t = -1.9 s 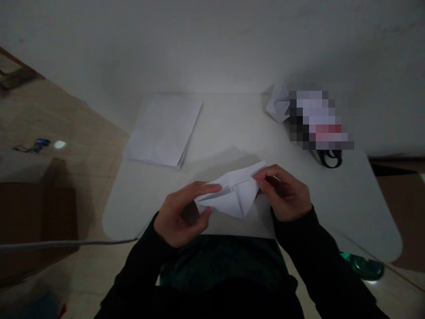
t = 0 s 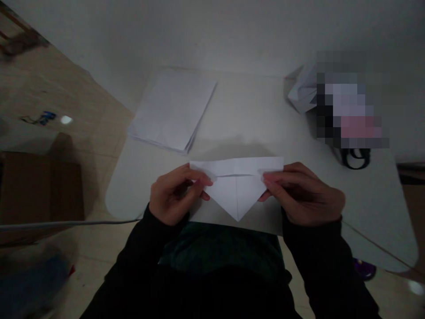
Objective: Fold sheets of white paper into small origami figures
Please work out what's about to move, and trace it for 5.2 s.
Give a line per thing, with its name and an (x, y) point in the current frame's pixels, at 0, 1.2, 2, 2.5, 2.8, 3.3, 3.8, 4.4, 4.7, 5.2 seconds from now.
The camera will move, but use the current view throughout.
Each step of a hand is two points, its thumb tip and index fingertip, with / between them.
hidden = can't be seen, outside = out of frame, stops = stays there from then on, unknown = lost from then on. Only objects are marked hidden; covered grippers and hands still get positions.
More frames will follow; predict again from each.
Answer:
folded white paper: (237, 184) (244, 180) (228, 178) (231, 182) (230, 181) (231, 181) (236, 180) (246, 174) (243, 175) (247, 172)
left hand: (204, 185)/(209, 186) (216, 190)/(205, 191) (252, 178)/(261, 170) (256, 184)/(268, 178) (255, 184)/(268, 181) (254, 184)/(266, 180) (239, 176)/(251, 196) (221, 176)/(226, 168) (218, 181)/(220, 175) (214, 170)/(219, 165)
right hand: (267, 182)/(265, 179) (275, 192)/(284, 190) (276, 181)/(267, 175) (270, 186)/(267, 206) (269, 184)/(268, 217) (262, 191)/(259, 199) (264, 186)/(261, 194) (272, 179)/(267, 185) (270, 180)/(265, 187) (279, 183)/(271, 180)

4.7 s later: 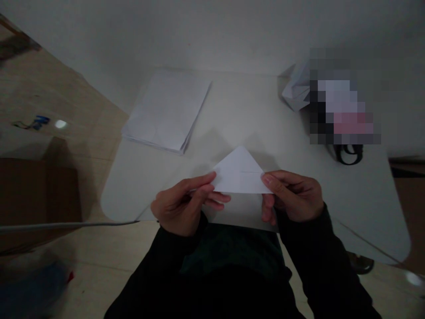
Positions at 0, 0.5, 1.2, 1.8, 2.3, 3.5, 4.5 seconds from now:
folded white paper: (238, 174) (242, 171) (245, 175) (225, 183) (225, 189) (244, 175) (248, 172)
left hand: (213, 180)/(215, 175) (209, 170)/(215, 165) (218, 177)/(215, 187) (226, 206)/(214, 174) (255, 227)/(238, 165) (237, 191)/(239, 157) (242, 200)/(241, 157)
right hand: (265, 177)/(260, 185) (273, 181)/(266, 177) (271, 177)/(263, 177) (257, 182)/(243, 182) (246, 190)/(239, 173) (237, 200)/(233, 177) (245, 192)/(237, 184)

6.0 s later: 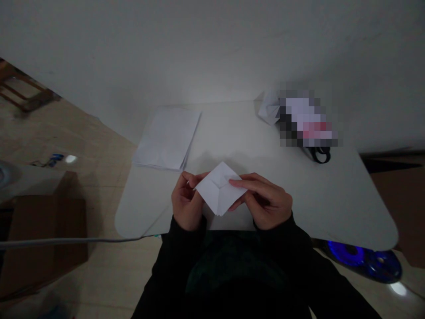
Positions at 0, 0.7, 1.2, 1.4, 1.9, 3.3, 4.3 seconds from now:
folded white paper: (220, 188) (220, 175) (231, 184) (230, 191) (232, 203) (228, 194) (223, 196)
left hand: (210, 182)/(194, 189) (215, 185)/(200, 173) (222, 192)/(208, 178) (225, 190)/(213, 176) (221, 190)/(228, 189) (216, 194)/(205, 167) (218, 214)/(222, 200)
right hand: (245, 190)/(232, 183) (244, 198)/(224, 190) (247, 178)/(249, 170) (244, 183)/(245, 182) (237, 190)/(232, 193) (241, 186)/(233, 184) (232, 205)/(226, 196)

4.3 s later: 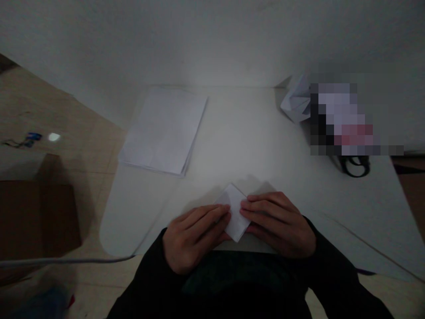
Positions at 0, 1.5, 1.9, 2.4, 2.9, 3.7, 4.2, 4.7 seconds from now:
folded white paper: (235, 213) (236, 207) (237, 207) (239, 194) (242, 207) (246, 210) (241, 212) (241, 230)
left hand: (228, 234)/(235, 219) (223, 208)/(232, 198) (226, 209)/(237, 197) (234, 209)/(241, 197) (222, 208)/(237, 197) (241, 237)/(247, 211) (226, 244)/(229, 214) (218, 256)/(234, 251)
right hand: (247, 226)/(240, 214) (247, 196)/(250, 205) (248, 195)/(252, 200) (243, 214)/(233, 208) (266, 216)/(255, 206) (268, 217)/(256, 207) (263, 225)/(255, 209) (234, 270)/(250, 220)

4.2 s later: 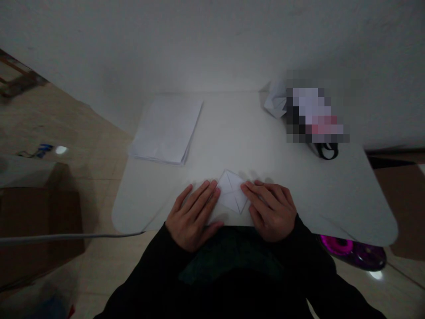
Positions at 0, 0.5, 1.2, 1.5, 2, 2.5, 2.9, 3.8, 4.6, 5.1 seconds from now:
folded white paper: (232, 191) (232, 205) (244, 220) (235, 184) (232, 210) (230, 200) (228, 198) (227, 196) (229, 198) (227, 195)
left hand: (220, 219)/(221, 192) (213, 228)/(226, 221) (233, 218)/(222, 191) (228, 203)/(234, 191) (222, 229)/(229, 219) (218, 215)/(222, 213) (217, 208)/(220, 200) (217, 208)/(230, 200) (207, 209)/(224, 200) (232, 229)/(244, 212)
right hand: (251, 201)/(243, 187) (226, 239)/(239, 196) (259, 220)/(267, 204) (243, 190)/(239, 188) (240, 226)/(234, 212) (248, 207)/(243, 207) (240, 199)/(244, 204) (234, 194)/(241, 198) (252, 212)/(247, 208) (250, 212)/(248, 207)

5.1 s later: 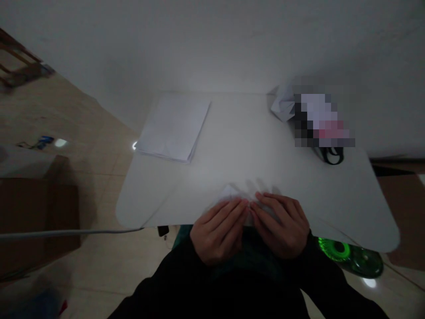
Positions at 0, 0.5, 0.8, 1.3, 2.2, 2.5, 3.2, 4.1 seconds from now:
folded white paper: (231, 194) (232, 198) (229, 201) (224, 211) (256, 122) (253, 129) (248, 131) (244, 117)
left hand: (236, 228)/(249, 211) (217, 227)/(225, 207) (206, 228)/(213, 214) (213, 229)/(221, 222) (261, 129)/(265, 107) (251, 133)/(259, 111) (246, 123)/(252, 112) (246, 130)/(242, 105)
right hand: (254, 213)/(252, 208) (254, 212)/(252, 209) (239, 215)/(244, 214) (234, 217)/(231, 209) (256, 128)/(261, 136) (255, 125)/(259, 131) (256, 123)/(256, 120) (255, 130)/(252, 130)

